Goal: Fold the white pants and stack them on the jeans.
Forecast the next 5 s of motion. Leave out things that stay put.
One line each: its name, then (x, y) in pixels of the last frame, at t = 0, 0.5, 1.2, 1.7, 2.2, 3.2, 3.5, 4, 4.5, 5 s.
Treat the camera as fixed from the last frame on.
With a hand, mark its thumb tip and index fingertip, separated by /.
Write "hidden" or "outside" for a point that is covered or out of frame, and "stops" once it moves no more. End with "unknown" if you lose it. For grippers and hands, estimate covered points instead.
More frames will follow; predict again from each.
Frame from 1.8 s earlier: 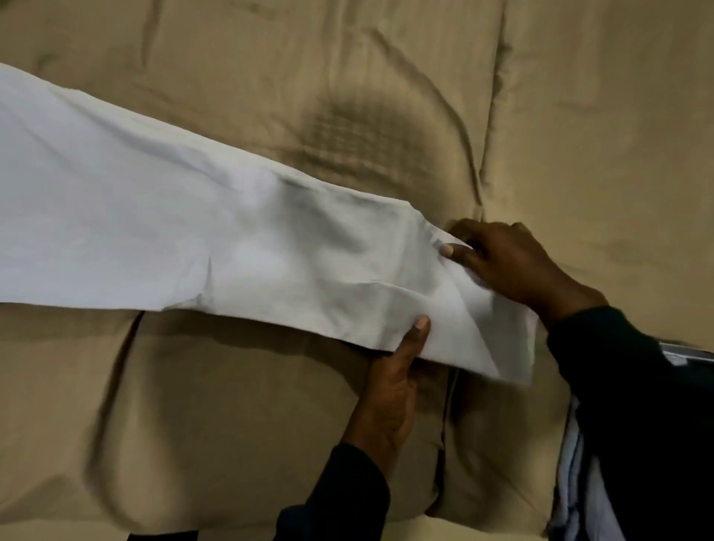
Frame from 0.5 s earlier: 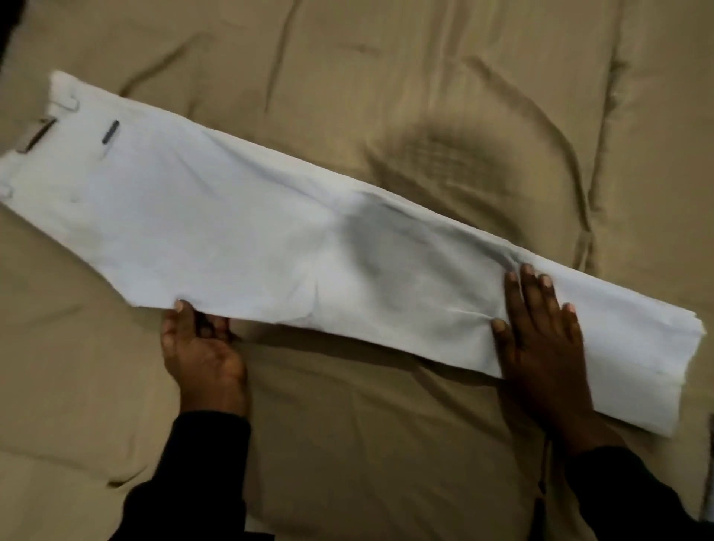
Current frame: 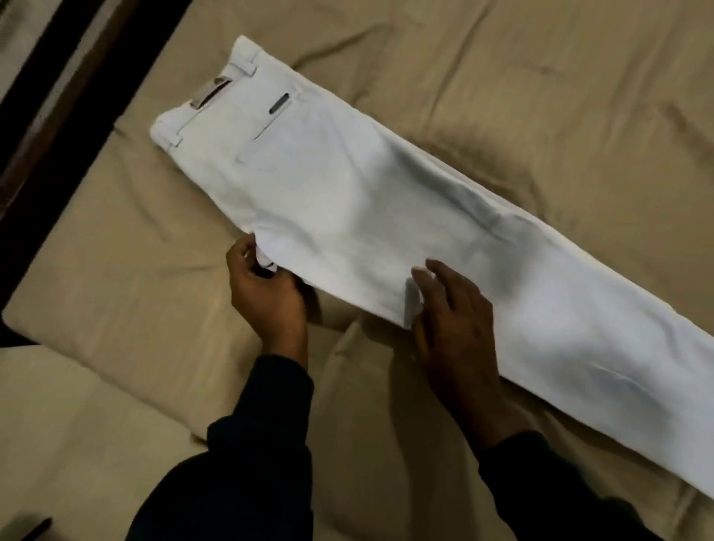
white pants: (457, 262) (414, 237) (473, 258) (444, 262) (525, 283) (425, 249) (424, 247) (402, 227) (305, 165) (308, 175)
left hand: (284, 260)/(260, 235) (277, 269)/(247, 241) (356, 246)/(360, 220) (655, 338)/(670, 332) (588, 242)/(659, 282) (582, 314)/(580, 257) (564, 313)/(568, 264) (559, 283)/(563, 276) (380, 154)/(381, 159) (397, 165)/(404, 125)
right hand: (423, 312)/(426, 272) (347, 288)/(324, 248) (412, 248)/(385, 252) outside (622, 410)/(682, 347) (582, 345)/(642, 320) (607, 350)/(657, 325) (642, 335)/(659, 317) (394, 187)/(401, 169) (408, 219)/(446, 187)

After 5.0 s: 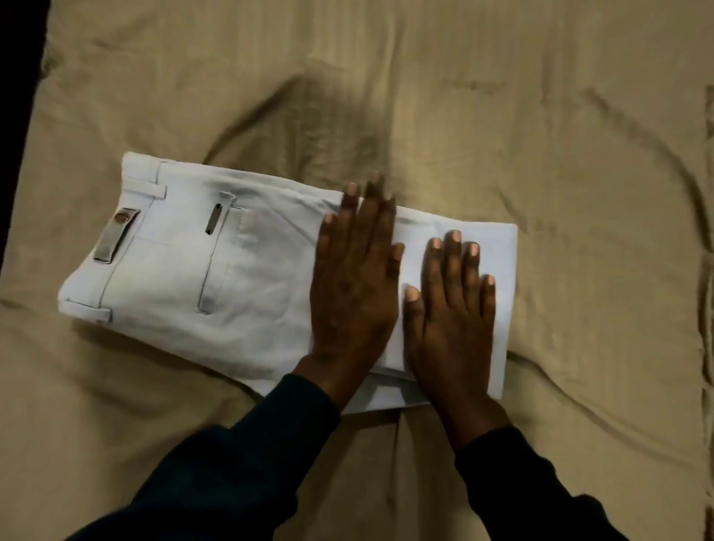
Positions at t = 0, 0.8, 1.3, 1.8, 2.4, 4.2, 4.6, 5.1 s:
white pants: (296, 284) (303, 285) (302, 285) (175, 286) (172, 273) (307, 349) (319, 374) (331, 363)
left hand: (397, 247)/(385, 200) (384, 273)/(369, 223) (355, 242)/(374, 217) (181, 211)/(261, 217) (105, 189)/(78, 164) (193, 358)/(215, 320) (246, 318)/(238, 326) (240, 311)/(231, 328)
right hand: (417, 288)/(441, 242) (451, 294)/(485, 255) (474, 311)/(495, 310) (208, 284)/(263, 243) (193, 237)/(220, 185) (439, 393)/(393, 379) (321, 324)/(325, 268) (384, 313)/(425, 272)

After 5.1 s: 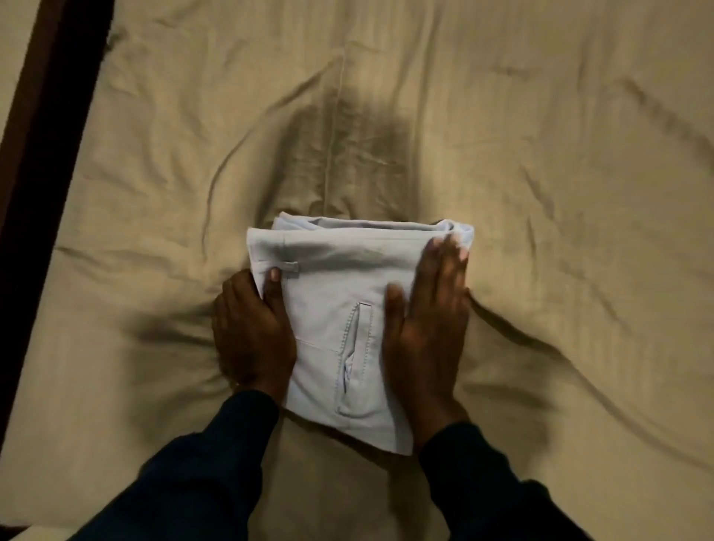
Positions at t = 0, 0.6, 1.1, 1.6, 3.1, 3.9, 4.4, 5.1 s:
white pants: (351, 326) (364, 337) outside outside outside outside outside outside
left hand: (270, 270)/(259, 289) (273, 274)/(274, 295) outside outside outside outside outside outside
right hand: (406, 280)/(449, 244) (418, 351)/(420, 316) outside outside outside outside outside outside

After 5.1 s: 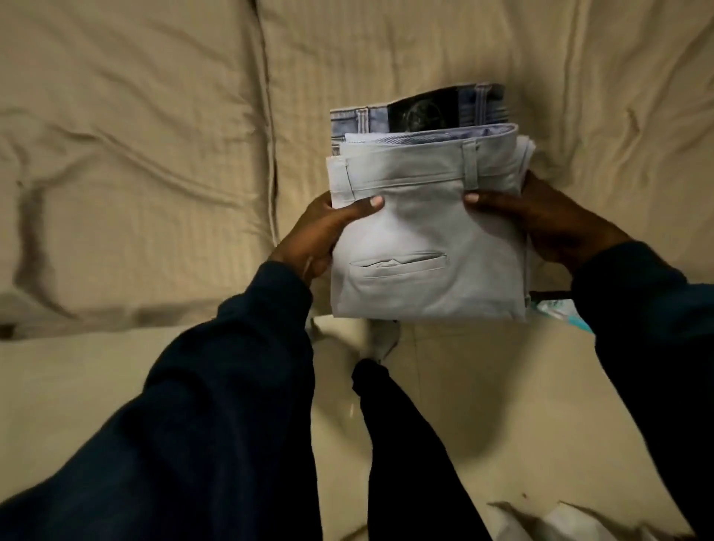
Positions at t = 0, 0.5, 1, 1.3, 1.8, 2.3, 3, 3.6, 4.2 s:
white pants: (427, 229) (189, 337) outside hidden hidden hidden hidden hidden hidden
folded blue jeans: (422, 112) outside hidden hidden hidden hidden hidden hidden hidden
left hand: (379, 207)/(382, 193) outside/(8, 317) unknown
right hand: (465, 199)/(464, 164) (159, 314)/(148, 205) unknown

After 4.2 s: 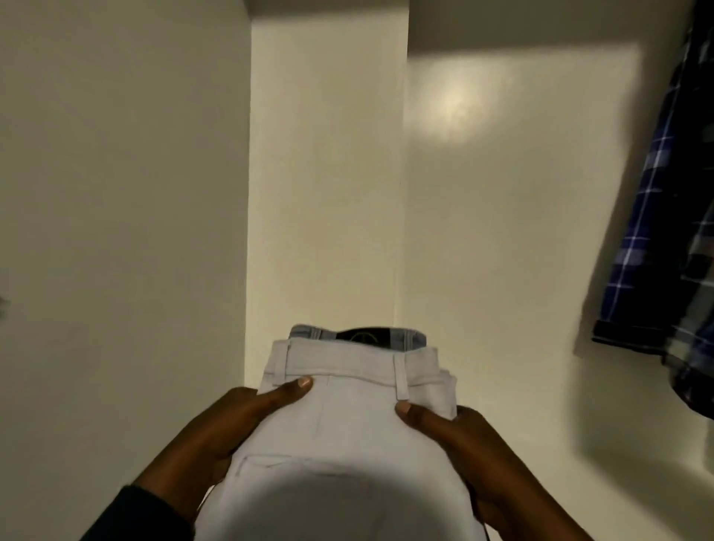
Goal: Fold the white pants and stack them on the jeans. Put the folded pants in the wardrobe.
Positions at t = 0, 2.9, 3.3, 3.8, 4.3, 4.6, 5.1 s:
white pants: (348, 446) hidden (321, 494) (321, 494) (321, 494) hidden hidden
folded blue jeans: (360, 336) hidden outside outside outside hidden hidden

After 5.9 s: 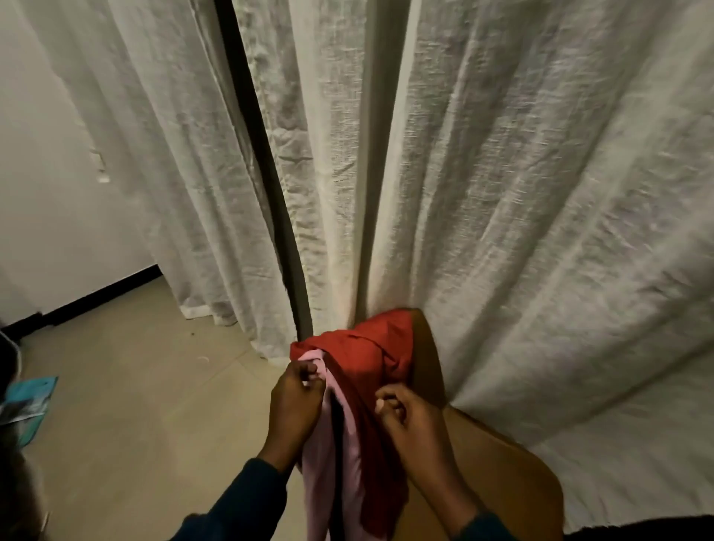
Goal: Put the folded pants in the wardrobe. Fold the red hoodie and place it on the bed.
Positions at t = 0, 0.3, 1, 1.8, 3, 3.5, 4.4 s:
red hoodie: (368, 374) (367, 356) (370, 354) (454, 329) (552, 354) (506, 370) (503, 359)
left hand: (318, 375)/(319, 369) (323, 349)/(320, 352) (315, 354)/(324, 341) (421, 251)/(434, 232) (505, 217)/(519, 194) (490, 208)/(502, 241) (507, 210)/(531, 181)
right hand: (380, 404)/(373, 399) (336, 343)/(346, 333) (330, 336)/(339, 330) (525, 267)/(515, 272) outside (663, 331)/(635, 297) (689, 262)/(703, 196)

